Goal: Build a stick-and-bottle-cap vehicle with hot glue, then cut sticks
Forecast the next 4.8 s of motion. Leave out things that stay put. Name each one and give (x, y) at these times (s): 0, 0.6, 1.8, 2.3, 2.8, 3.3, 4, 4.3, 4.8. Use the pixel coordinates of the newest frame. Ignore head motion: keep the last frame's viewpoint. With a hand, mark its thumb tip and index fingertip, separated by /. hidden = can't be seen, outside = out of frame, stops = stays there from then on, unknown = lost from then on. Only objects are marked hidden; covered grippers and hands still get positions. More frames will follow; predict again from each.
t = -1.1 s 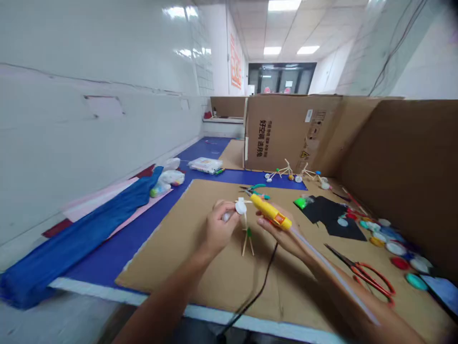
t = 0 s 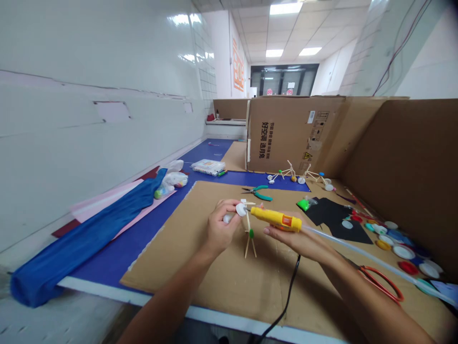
yellow hot glue gun: (277, 220) (276, 224) (269, 231) (266, 235) (267, 235) (273, 230) (267, 231) stops
right hand: (263, 231)/(276, 233) (263, 230)/(275, 235) (267, 227)/(269, 236) (264, 233)/(266, 237) (264, 234)/(266, 237) (267, 229)/(269, 233) (262, 232)/(265, 237) stops

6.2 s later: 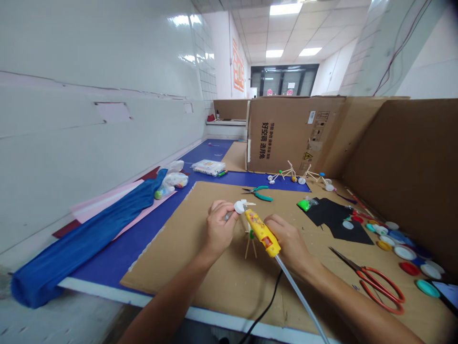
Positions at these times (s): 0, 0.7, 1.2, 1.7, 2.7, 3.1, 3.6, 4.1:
stick axle with two white bottle-cap wheels: (234, 211) (238, 214) (236, 222) (235, 217) (234, 212) stops
left hand: (238, 209)/(239, 214) (240, 209)/(240, 217) (240, 216)/(242, 222) (240, 212)/(241, 215) stops

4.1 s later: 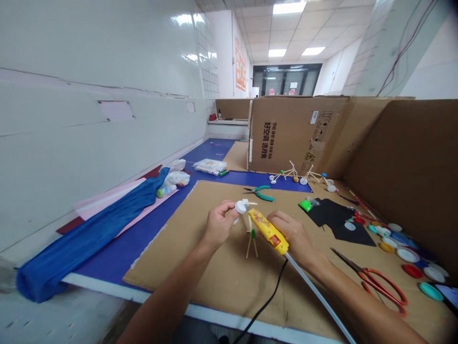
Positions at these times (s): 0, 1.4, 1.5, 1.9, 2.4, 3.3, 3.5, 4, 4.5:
yellow hot glue gun: (269, 232) (267, 231) (265, 231) (264, 239) (259, 252) (283, 234) (285, 235) (286, 238) (281, 239)
stick axle with two white bottle-cap wheels: (238, 212) (237, 207) (236, 208) (230, 209) (221, 216) (255, 247) (258, 258) (261, 263) (258, 267)
left hand: (242, 208)/(242, 211) (243, 207)/(243, 207) (241, 207)/(242, 205) (234, 210)/(236, 208) (225, 216)/(228, 214) (256, 248)/(258, 252) (259, 260)/(260, 264) (260, 266)/(260, 268) (252, 273)/(255, 258)
right hand: (265, 231)/(266, 234) (263, 232)/(264, 233) (262, 232)/(263, 233) (254, 240)/(257, 239) (244, 257)/(250, 254) (269, 250)/(273, 249) (280, 250)/(279, 251) (279, 251)/(275, 244) (273, 263)/(274, 249)

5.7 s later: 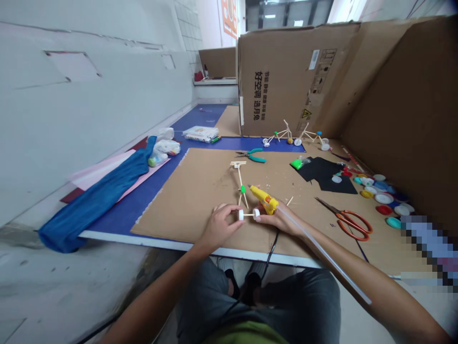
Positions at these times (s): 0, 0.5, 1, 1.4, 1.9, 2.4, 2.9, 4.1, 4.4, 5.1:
left hand: (240, 220)/(240, 211) (240, 222)/(241, 214) (240, 222)/(241, 214) (238, 223)/(239, 214) (237, 220)/(239, 212) (238, 221)/(237, 209) (238, 217)/(237, 205) (236, 182)/(235, 180) (239, 180)/(236, 178) (242, 179)/(241, 179)

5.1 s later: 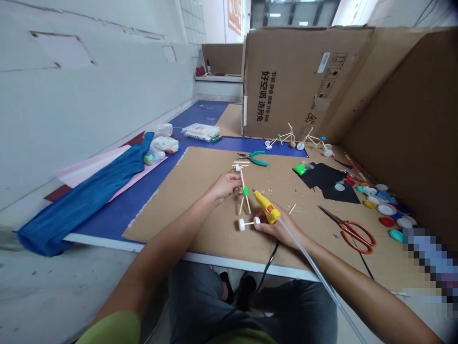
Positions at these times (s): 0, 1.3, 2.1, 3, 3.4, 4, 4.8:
yellow hot glue gun: (267, 206) (261, 196) stops
stick axle with two white bottle-cap wheels: (249, 224) (246, 212) stops
left hand: (244, 184)/(243, 183) (241, 182)/(239, 181) (240, 183)/(239, 182) (240, 183)/(239, 182) (240, 182)/(239, 182) (239, 186)/(235, 187) (252, 200)/(244, 205)
right hand: (256, 226)/(261, 215) (251, 213)/(254, 205) stops

